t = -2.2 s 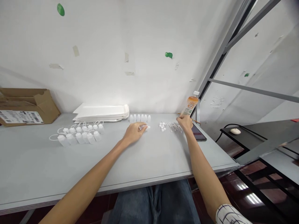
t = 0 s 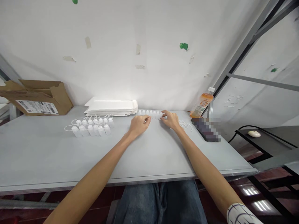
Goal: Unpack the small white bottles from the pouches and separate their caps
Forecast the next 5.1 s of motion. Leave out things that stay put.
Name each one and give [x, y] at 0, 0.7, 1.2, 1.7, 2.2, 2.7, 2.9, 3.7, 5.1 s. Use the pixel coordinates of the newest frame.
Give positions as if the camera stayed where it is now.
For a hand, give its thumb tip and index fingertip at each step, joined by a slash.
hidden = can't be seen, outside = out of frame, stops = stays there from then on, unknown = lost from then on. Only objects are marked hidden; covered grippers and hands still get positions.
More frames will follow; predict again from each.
small white bottle: [111, 123] [111, 123] [111, 123] [150, 119] [152, 120] [153, 118] [154, 121] [153, 124] [151, 120]
left hand: [150, 118]/[150, 124] [116, 109]/[110, 111] [108, 116]/[110, 117] [146, 112]/[145, 115] [151, 116]/[151, 118] [155, 119]/[152, 116] [155, 122]/[152, 123] [155, 123]/[150, 130] [159, 117]/[156, 121]
right hand: [162, 118]/[161, 112] [164, 114]/[164, 110] [165, 112]/[165, 113] [166, 108]/[166, 111] [156, 121]/[152, 118] [158, 118]/[156, 115] [156, 119]/[158, 117] [156, 118]/[156, 122] [160, 111]/[158, 116]

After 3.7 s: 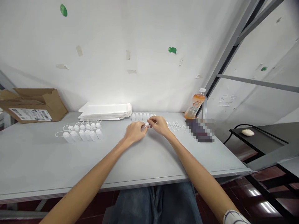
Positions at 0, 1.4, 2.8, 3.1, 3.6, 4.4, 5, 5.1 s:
left hand: [147, 126]/[143, 133] [149, 120]/[147, 124] [148, 122]/[148, 120] [148, 123]/[149, 121] [148, 122]/[149, 126] [146, 120]/[145, 128] stops
right hand: [148, 120]/[148, 125] [152, 114]/[150, 118] [149, 115]/[151, 124] [146, 117]/[151, 125] [145, 117]/[153, 125] [146, 121]/[148, 124] [147, 121]/[147, 120] [147, 121]/[147, 123]

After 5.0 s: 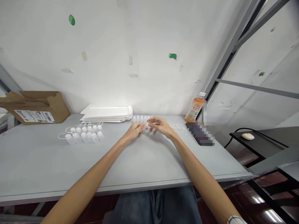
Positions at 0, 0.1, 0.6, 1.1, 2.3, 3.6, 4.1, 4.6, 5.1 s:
white nozzle cap: [148, 124] [148, 125] [151, 125] [151, 124] [161, 125] hidden hidden hidden hidden
white tether strap with tip cap: hidden hidden [151, 129] [150, 129] [153, 131] [154, 132] [149, 128] [151, 126] [151, 123]
right hand: [148, 124]/[148, 123] [148, 124]/[148, 126] [152, 126]/[150, 124] [152, 125]/[150, 122] [161, 125]/[162, 126] [158, 121]/[158, 125] [148, 129]/[150, 131] [152, 125]/[151, 126] [153, 122]/[152, 123]

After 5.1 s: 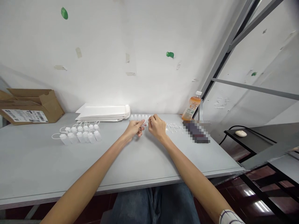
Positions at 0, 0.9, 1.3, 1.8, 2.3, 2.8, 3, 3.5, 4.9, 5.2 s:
small white bottle: [143, 124] [140, 126] [140, 126] [142, 125] [145, 127] [161, 122] [159, 122] [156, 120] stops
small white bottle: [97, 128] [97, 128] [97, 128] [97, 128] [97, 128] [97, 128] [97, 128] [97, 128] [121, 123] [143, 136]
white tether strap with tip cap: [149, 121] [179, 124] [178, 125] hidden hidden hidden hidden hidden hidden hidden
left hand: [148, 118]/[146, 126] [145, 125]/[141, 130] [145, 125]/[141, 130] [145, 128]/[144, 125] [148, 131]/[143, 128] [147, 129]/[144, 131] [146, 129]/[144, 132] [145, 127]/[143, 130] [119, 116]/[120, 117] [142, 129]/[143, 130]
right hand: [151, 120]/[149, 122] [179, 122]/[179, 122] [178, 125]/[179, 124] [162, 118]/[163, 120] [145, 125]/[147, 126] [161, 120]/[160, 120] [160, 121]/[158, 120] [158, 121]/[156, 119] [158, 115]/[158, 117] [151, 118]/[151, 122]

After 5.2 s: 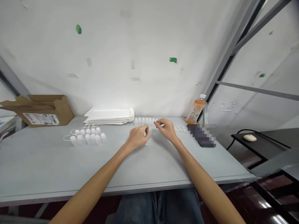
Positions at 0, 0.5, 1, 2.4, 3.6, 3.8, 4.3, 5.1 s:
small white bottle: [147, 139] [148, 134] [145, 132] [146, 130] [142, 128] [142, 128] [146, 131] [146, 129]
white tether strap with tip cap: hidden [153, 131] hidden [152, 130] [145, 131] [145, 131] [151, 133] [152, 132]
left hand: [147, 132]/[147, 133] [153, 133]/[151, 135] [152, 131]/[146, 128] [155, 129]/[150, 130] [148, 126]/[148, 127] [148, 126]/[146, 126] [152, 132]/[151, 129] [152, 129]/[149, 126]
right hand: [155, 121]/[155, 125] [154, 124]/[154, 128] [152, 132]/[150, 133] [156, 127]/[154, 129] [145, 137]/[143, 140] [144, 134]/[143, 138] [150, 126]/[152, 130] [149, 126]/[151, 129]

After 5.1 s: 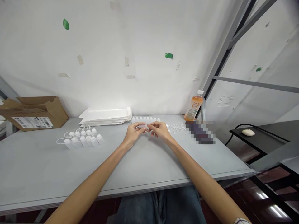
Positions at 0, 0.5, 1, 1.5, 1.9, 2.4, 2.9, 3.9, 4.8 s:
white nozzle cap: [147, 128] [148, 128] [148, 127] [149, 126] [148, 126] [149, 127] [165, 116] [162, 132] hidden
left hand: [149, 128]/[146, 124] [148, 127]/[147, 126] [145, 122]/[142, 132] [148, 127]/[145, 124] [147, 125]/[145, 133] [148, 127]/[145, 131] [147, 125]/[143, 134] [147, 126]/[144, 135] [149, 128]/[145, 136]
right hand: [146, 125]/[148, 128] [148, 125]/[150, 128] [147, 126]/[148, 126] [149, 123]/[150, 126] [149, 125]/[149, 125] [148, 125]/[150, 126] [164, 115]/[165, 116] [163, 132]/[162, 132] [149, 128]/[150, 130]

